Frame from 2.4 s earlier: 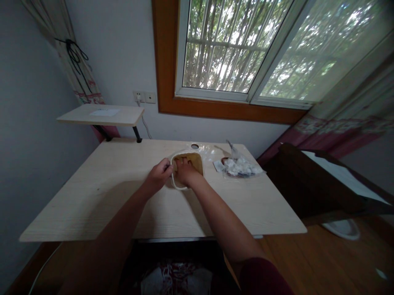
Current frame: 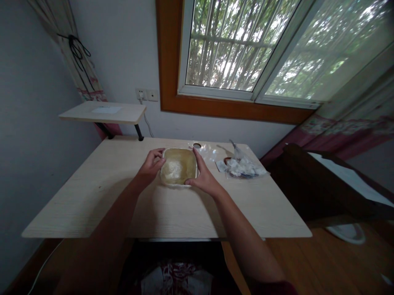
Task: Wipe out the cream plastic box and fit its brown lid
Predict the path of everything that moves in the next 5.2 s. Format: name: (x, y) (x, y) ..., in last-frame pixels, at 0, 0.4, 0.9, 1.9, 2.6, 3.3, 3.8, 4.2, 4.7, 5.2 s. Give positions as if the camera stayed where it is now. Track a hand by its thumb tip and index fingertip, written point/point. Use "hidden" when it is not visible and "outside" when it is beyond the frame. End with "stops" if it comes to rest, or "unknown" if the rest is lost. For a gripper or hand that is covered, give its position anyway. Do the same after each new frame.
left hand: (164, 160)/(162, 158) (169, 188)/(163, 149) (173, 186)/(172, 164) (174, 187)/(170, 158) (175, 189)/(164, 153) (171, 188)/(159, 156) (161, 183)/(155, 159) (160, 182)/(157, 160) stops
right hand: (184, 184)/(194, 148) (189, 180)/(196, 148) (189, 170)/(194, 149) unknown

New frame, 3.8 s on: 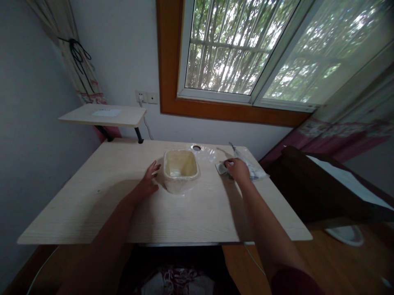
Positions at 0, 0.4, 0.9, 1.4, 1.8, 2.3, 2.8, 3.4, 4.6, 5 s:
brown rim lid: (227, 163) (225, 164) (231, 157) (229, 159) (222, 155) (207, 155) (202, 151) (180, 156) (180, 161) (192, 148)
left hand: (162, 186)/(155, 162) (161, 185)/(157, 163) (161, 185)/(158, 164) (161, 184)/(158, 164) (160, 183)/(159, 164) (159, 182)/(160, 165) (159, 181)/(162, 167) (159, 182)/(162, 167) (164, 173)/(164, 165) (163, 168)/(160, 157)
right hand: (227, 163)/(226, 162) (226, 165)/(226, 166) (229, 157)/(230, 160) (233, 151)/(233, 153) (229, 153)/(228, 154) (216, 162)/(214, 161) (209, 162)/(207, 161) (183, 172)/(179, 168) (201, 166)/(192, 164) (201, 167)/(193, 161)

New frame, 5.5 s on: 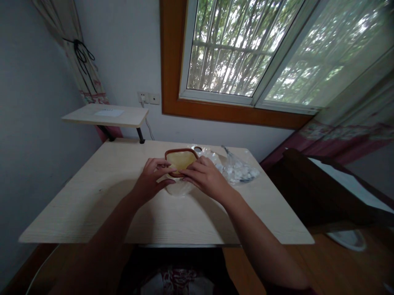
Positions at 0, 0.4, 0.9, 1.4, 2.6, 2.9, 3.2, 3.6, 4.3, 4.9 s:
left hand: (173, 181)/(175, 170) (167, 175)/(171, 169) (169, 179)/(172, 172) (171, 179)/(175, 173) (168, 172)/(175, 172) (170, 165)/(175, 154) (168, 166)/(173, 153) (169, 166)/(171, 152) (169, 166)/(165, 152) (169, 165)/(168, 152)
right hand: (184, 180)/(179, 172) (194, 174)/(189, 162) (197, 170)/(192, 156) (196, 167)/(190, 155) (196, 169)/(191, 158) (197, 168)/(191, 157) (199, 169)/(192, 156) (199, 169)/(192, 156) (200, 168)/(195, 155) (199, 167)/(196, 154)

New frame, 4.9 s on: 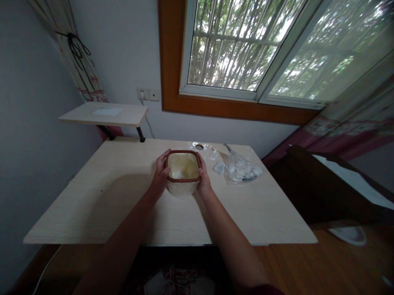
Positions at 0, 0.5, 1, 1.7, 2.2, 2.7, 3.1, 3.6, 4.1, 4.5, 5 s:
cream plastic box with clear liner: (183, 173) (183, 172) (184, 169) (185, 168) (183, 170) (184, 172) (184, 172) (184, 170) (186, 169) (192, 167) (221, 151)
brown rim lid: (183, 166) (184, 165) (184, 164) (184, 163) (183, 165) (184, 166) (184, 165) (184, 164) (187, 162) (193, 159) (226, 143)
right hand: (200, 169)/(198, 154) (201, 169)/(198, 155) (202, 167)/(198, 154) (201, 167)/(197, 155) (200, 167)/(197, 156) (200, 169)/(197, 158) (200, 168)/(195, 160) (200, 168)/(197, 158) (194, 181)/(193, 173) (205, 174)/(202, 171) (234, 157)/(232, 154)

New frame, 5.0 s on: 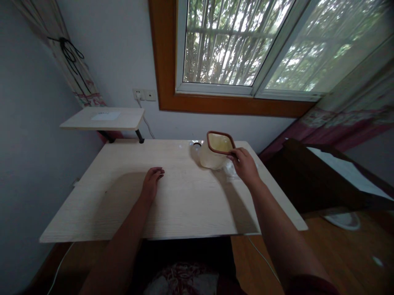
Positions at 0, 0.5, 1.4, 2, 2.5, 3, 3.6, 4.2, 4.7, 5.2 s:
cream plastic box with clear liner: (216, 151) (227, 154) (231, 155) stops
brown rim lid: (221, 143) (231, 147) (235, 148) stops
left hand: (159, 172)/(161, 170) (160, 173)/(161, 170) (161, 173)/(162, 171) (160, 173)/(162, 171) (161, 173)/(162, 171) (161, 177)/(163, 174) (161, 177)/(163, 175) (161, 178)/(163, 176) (156, 175)/(159, 171) (171, 176)/(169, 155)
right hand: (228, 156)/(227, 153) (239, 159)/(238, 155) (244, 160)/(242, 157) (244, 163)/(243, 154) (240, 172)/(239, 165) (209, 183)/(205, 179) (207, 184)/(203, 179) (207, 184)/(203, 180) (207, 183)/(205, 179) (192, 173)/(201, 153)

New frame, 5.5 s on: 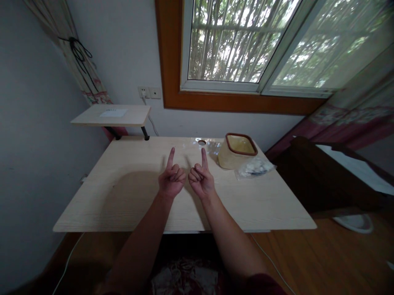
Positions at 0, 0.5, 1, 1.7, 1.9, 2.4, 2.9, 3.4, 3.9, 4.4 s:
cream plastic box with clear liner: (237, 152) (237, 152) (237, 152) (212, 151) (194, 156) (190, 160) (190, 158) (192, 159) stops
brown rim lid: (241, 144) (241, 144) (241, 144) (215, 143) (195, 150) (191, 154) (190, 155) (191, 155) stops
left hand: (176, 169)/(174, 150) (176, 169)/(173, 151) (168, 168)/(168, 161) (174, 171)/(175, 167) (171, 170)/(171, 165) (183, 170)/(183, 161) (191, 170)/(193, 168) (192, 170)/(194, 169) (194, 171)/(197, 170) (198, 172)/(199, 169)
right hand: (196, 169)/(205, 149) (195, 167)/(201, 151) (229, 156)/(229, 148) (217, 159)/(214, 155) (207, 163)/(202, 160) (201, 170)/(205, 152) (197, 168)/(206, 153) (198, 170)/(210, 160) (201, 173)/(210, 164) (201, 173)/(210, 162)

